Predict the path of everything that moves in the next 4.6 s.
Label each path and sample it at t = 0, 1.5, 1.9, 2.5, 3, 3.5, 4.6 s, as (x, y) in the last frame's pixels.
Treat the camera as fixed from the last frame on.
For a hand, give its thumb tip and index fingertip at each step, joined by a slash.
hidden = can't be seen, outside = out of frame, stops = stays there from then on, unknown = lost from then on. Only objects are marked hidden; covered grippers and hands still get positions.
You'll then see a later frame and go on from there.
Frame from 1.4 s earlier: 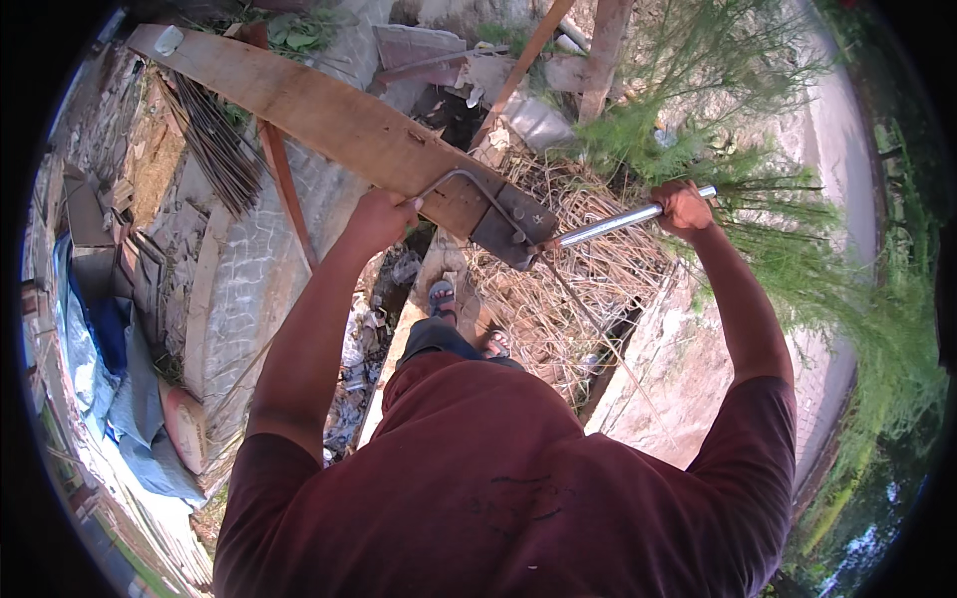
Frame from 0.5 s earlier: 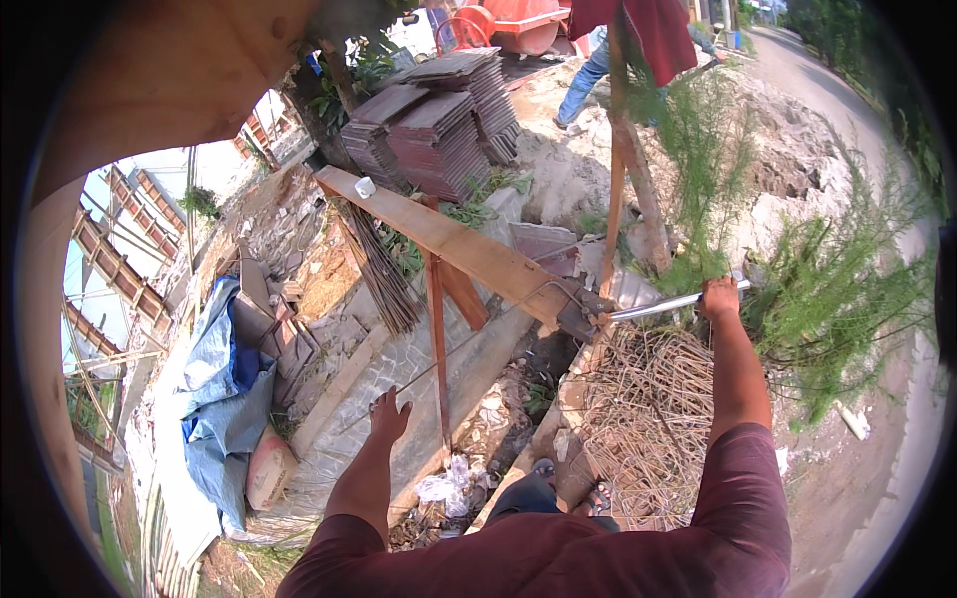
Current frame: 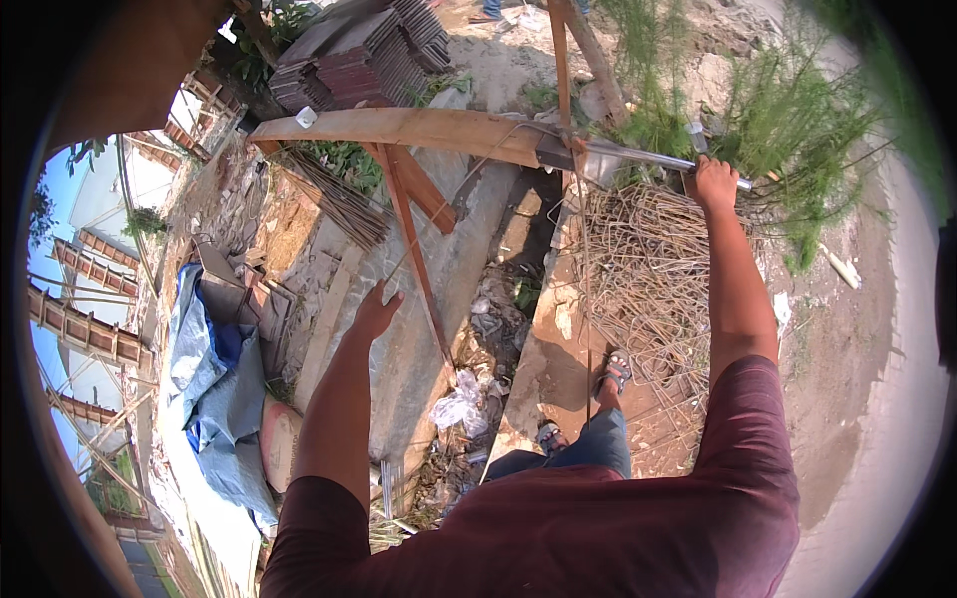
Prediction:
steel rebar bending lever: (658, 160) (640, 197) (632, 203) (627, 215) (647, 202) (649, 171) (726, 193)
bent steel rebar rod: (541, 129) (539, 126) (538, 128) (529, 127) (497, 124) (418, 47) outside
left hand: (402, 295)/(381, 279) (381, 278)/(376, 291) (397, 285)/(397, 298) (407, 282)/(406, 296) (397, 277)/(400, 294) (382, 259)/(394, 275) (380, 2)/outside
right hand: (696, 173)/(703, 169) (678, 233)/(697, 245) (667, 249)/(693, 265) (647, 259)/(672, 287) (678, 255)/(705, 276) (627, 258)/(636, 277) (657, 239)/(665, 252)

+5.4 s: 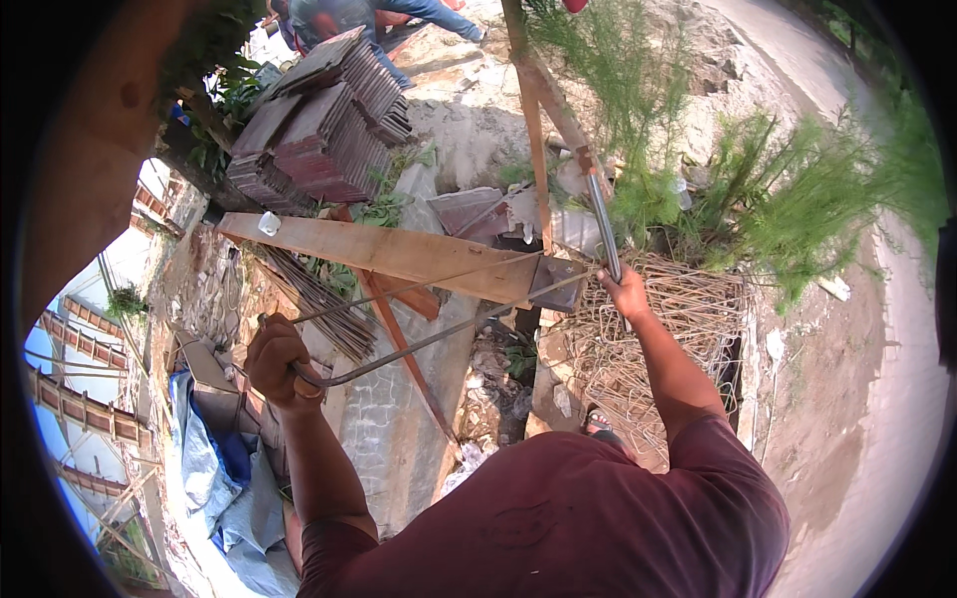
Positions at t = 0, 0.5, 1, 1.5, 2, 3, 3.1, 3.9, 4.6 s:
steel rebar bending lever: (606, 232) (605, 334) (563, 169) (580, 233) (624, 265) (683, 298) (688, 300) (660, 249) (668, 265)
bent steel rebar rod: (411, 351) (431, 395) (399, 253) (442, 266) (481, 270) (494, 281) (499, 283) (517, 275) (510, 269)
left hand: (309, 383)/(298, 355) (327, 426)/(330, 426) (252, 319)/(274, 346) (294, 279)/(298, 299) (391, 262)/(384, 263) (380, 253)/(358, 251) (381, 252)/(359, 250) (378, 256)/(377, 249) (376, 245)/(348, 240)
right hand: (600, 274)/(606, 266) (589, 366)/(596, 358) (580, 215)/(584, 201) (617, 266)/(627, 268) (645, 316)/(653, 317) (714, 301)/(732, 301) (721, 300)/(737, 299) (666, 206)/(667, 206) (677, 214)/(684, 209)

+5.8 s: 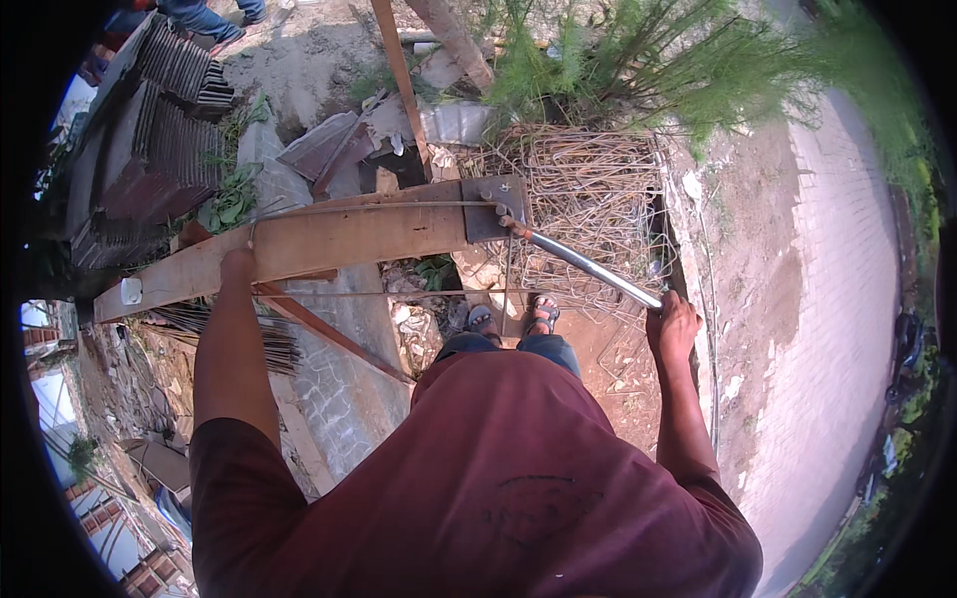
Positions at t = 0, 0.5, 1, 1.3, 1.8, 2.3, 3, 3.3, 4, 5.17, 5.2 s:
steel rebar bending lever: (588, 265) (603, 233) (621, 210) (615, 198) (586, 216) (545, 226) (593, 101) (625, 98) (651, 37) hidden hidden
bent steel rebar rod: (381, 205) (379, 200) (381, 203) (384, 204) (379, 202) (368, 202) (344, 173) (363, 180) (411, 195) (642, 62) (636, 104)
left hand: (253, 243)/(244, 256) (260, 238)/(254, 249) (259, 242)/(253, 257) (252, 240)/(252, 257) (254, 237)/(253, 253) (263, 238)/(258, 248) (246, 257)/(237, 244) (254, 287)/(237, 277) (295, 182)/(290, 173) (385, 106)/(413, 106) (372, 116)/(396, 118)
right hand: (655, 310)/(666, 307) (652, 273)/(665, 278) (680, 200)/(693, 204) (662, 175)/(673, 180) (562, 286)/(563, 286) (544, 298)/(551, 307) (566, 236)/(578, 248) (569, 235)/(579, 249) (580, 249)/(591, 271) unknown

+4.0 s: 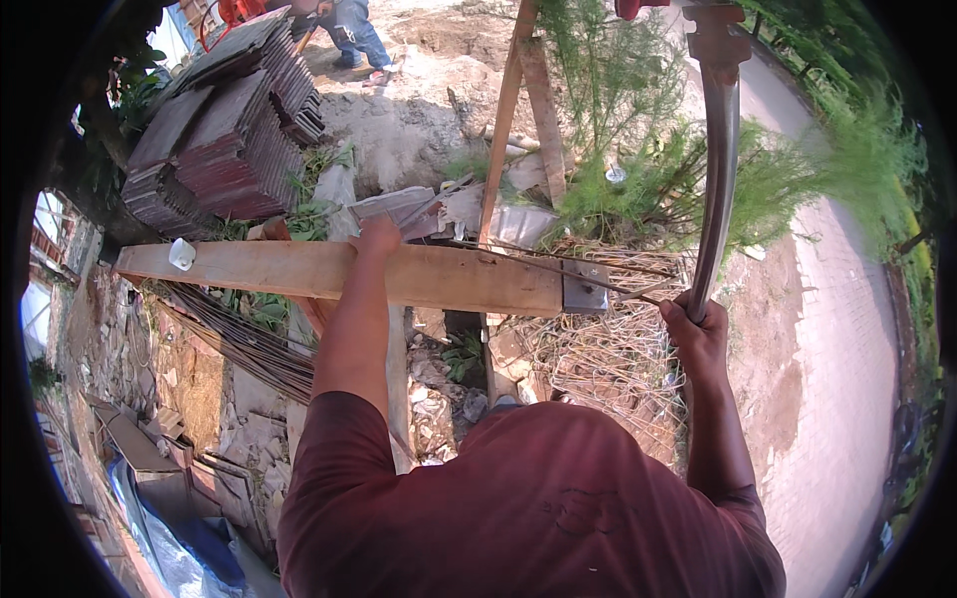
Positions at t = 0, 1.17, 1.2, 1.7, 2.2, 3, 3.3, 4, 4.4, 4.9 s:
steel rebar bending lever: (719, 172) hidden hidden (664, 241) (630, 236) (607, 235) (600, 240) (663, 282) (643, 254) (635, 238)
bent steel rebar rod: (523, 260) (717, 187) (712, 209) (499, 267) (476, 262) (482, 262) (481, 264) (504, 272) (503, 272) (512, 272)
left hand: (393, 227)/(387, 219) (512, 185)/(530, 192) (499, 190)/(515, 198) (341, 286)/(338, 293) (339, 284)/(330, 289) (339, 268)/(328, 272) (342, 266)/(326, 265) (485, 272)/(466, 242) (483, 273)/(468, 244) (491, 271)/(473, 243)

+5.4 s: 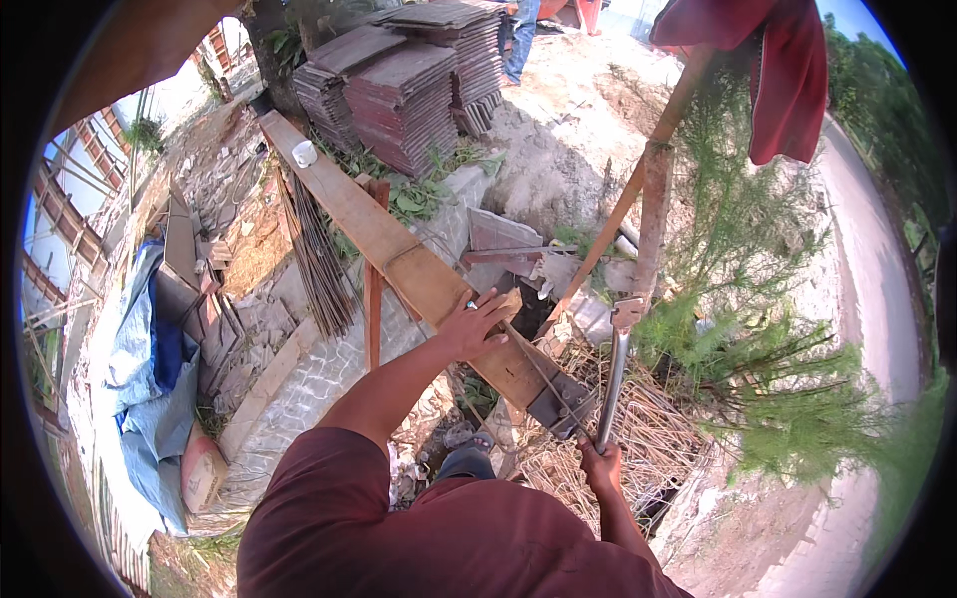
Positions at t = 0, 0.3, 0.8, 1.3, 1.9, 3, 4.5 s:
steel rebar bending lever: (615, 381) (622, 385) (649, 386) (651, 385) (651, 390) (633, 423) (656, 401)
bent steel rebar rod: (523, 351) (515, 331) (509, 329) (496, 310) (506, 330) (508, 336) (510, 341)
left hand: (505, 340)/(509, 307) (492, 310)/(492, 278) (409, 249)/(402, 244) (411, 253)/(405, 248) (409, 263)/(404, 259) (508, 420)/(512, 398) (459, 301)/(458, 268)
right hand: (582, 438)/(581, 450) (585, 440)/(583, 451) (598, 434)/(594, 447) (599, 433)/(599, 448) (604, 437)/(603, 451) (605, 479)/(609, 501) (708, 357)/(704, 350)

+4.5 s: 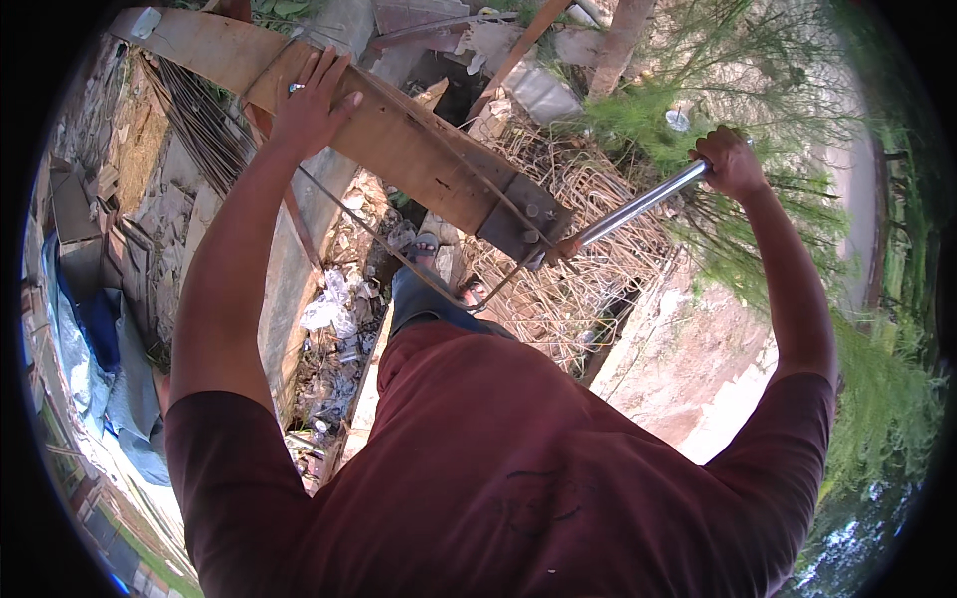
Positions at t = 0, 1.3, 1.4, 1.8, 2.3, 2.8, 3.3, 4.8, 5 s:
steel rebar bending lever: (636, 206) (526, 327) (537, 319) (653, 299) (628, 313) (606, 257) (494, 108) (589, 353) (587, 369)
bent steel rebar rod: (434, 135) (440, 136) (438, 123) (431, 126) (445, 224) (489, 196) (492, 213) (480, 236) (479, 241)
left hand: (353, 96)/(345, 54) (348, 100)/(343, 59) (358, 94)/(354, 51) (376, 160)/(387, 108) (439, 203)/(433, 179) (380, 178)/(381, 197) (379, 188)/(373, 197) (392, 193)/(382, 216) (391, 197)/(382, 219)
right hand: (705, 166)/(701, 156) (537, 398)/(537, 404) (549, 392)/(550, 395) (620, 334)/(612, 348) (599, 345)/(595, 361) (581, 318)/(584, 332) (524, 196)/(531, 180) (602, 396)/(610, 395) (592, 395)/(608, 390)

